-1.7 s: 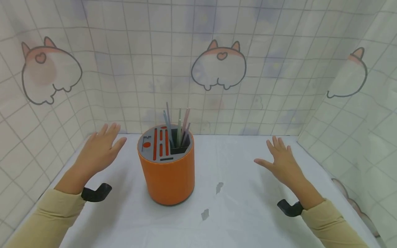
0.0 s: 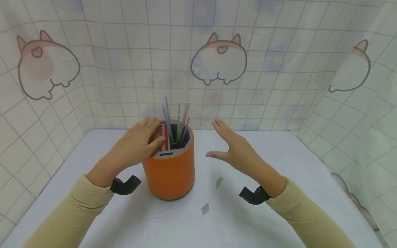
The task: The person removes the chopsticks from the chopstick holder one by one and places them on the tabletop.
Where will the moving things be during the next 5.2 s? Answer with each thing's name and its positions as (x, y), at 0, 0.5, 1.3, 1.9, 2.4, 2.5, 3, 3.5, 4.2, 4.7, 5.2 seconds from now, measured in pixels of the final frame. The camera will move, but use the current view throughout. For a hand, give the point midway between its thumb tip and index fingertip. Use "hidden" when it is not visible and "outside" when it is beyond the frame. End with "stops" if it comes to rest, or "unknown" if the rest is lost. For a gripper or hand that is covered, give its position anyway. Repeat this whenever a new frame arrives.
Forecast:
purple chopstick: (184, 132) (184, 132) (184, 133) (195, 112) (227, 93) (226, 104) (217, 160) (211, 181) (208, 192) stops
right hand: (209, 138) (196, 132) (185, 125) (202, 95) (236, 72) (235, 80) (217, 130) (210, 151) (207, 162) (207, 160) (200, 126)

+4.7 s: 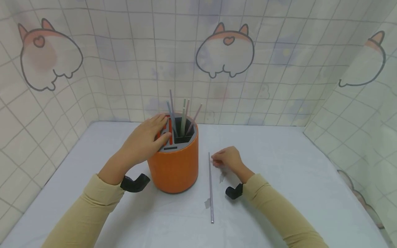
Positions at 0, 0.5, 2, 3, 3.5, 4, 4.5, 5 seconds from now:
pink chopstick: (191, 125) (191, 125) (214, 94) (231, 155) (225, 176) (222, 184) stops
right hand: (211, 154) (205, 121) (225, 72) (233, 119) (222, 142) (218, 152) (218, 155) (221, 151)

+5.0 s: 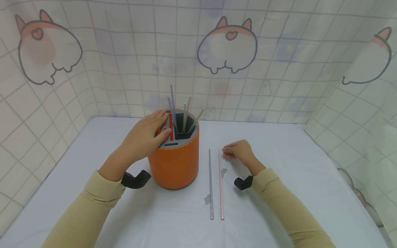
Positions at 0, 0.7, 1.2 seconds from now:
right hand: (222, 148) (205, 119) (195, 118)

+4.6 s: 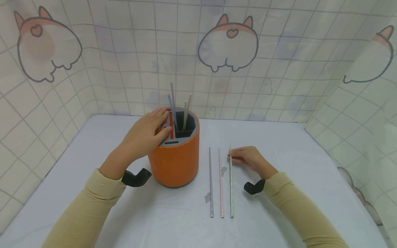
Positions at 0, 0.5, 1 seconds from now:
right hand: (229, 152) (230, 151) (216, 121)

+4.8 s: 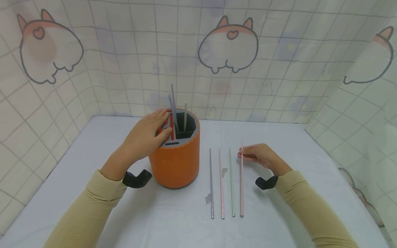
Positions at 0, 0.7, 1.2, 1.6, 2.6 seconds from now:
green chopstick: (185, 119) (185, 119) (185, 119) (185, 119) (202, 98)
right hand: (238, 150) (238, 144) (212, 121) (191, 114) (205, 83)

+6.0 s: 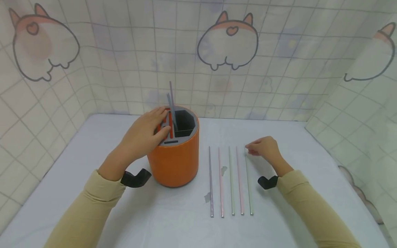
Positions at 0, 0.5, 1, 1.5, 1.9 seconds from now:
purple chopstick: (173, 104) (173, 104) (173, 104) (173, 103) (188, 83)
right hand: (244, 145) (208, 108) (176, 98) (172, 96) (186, 69)

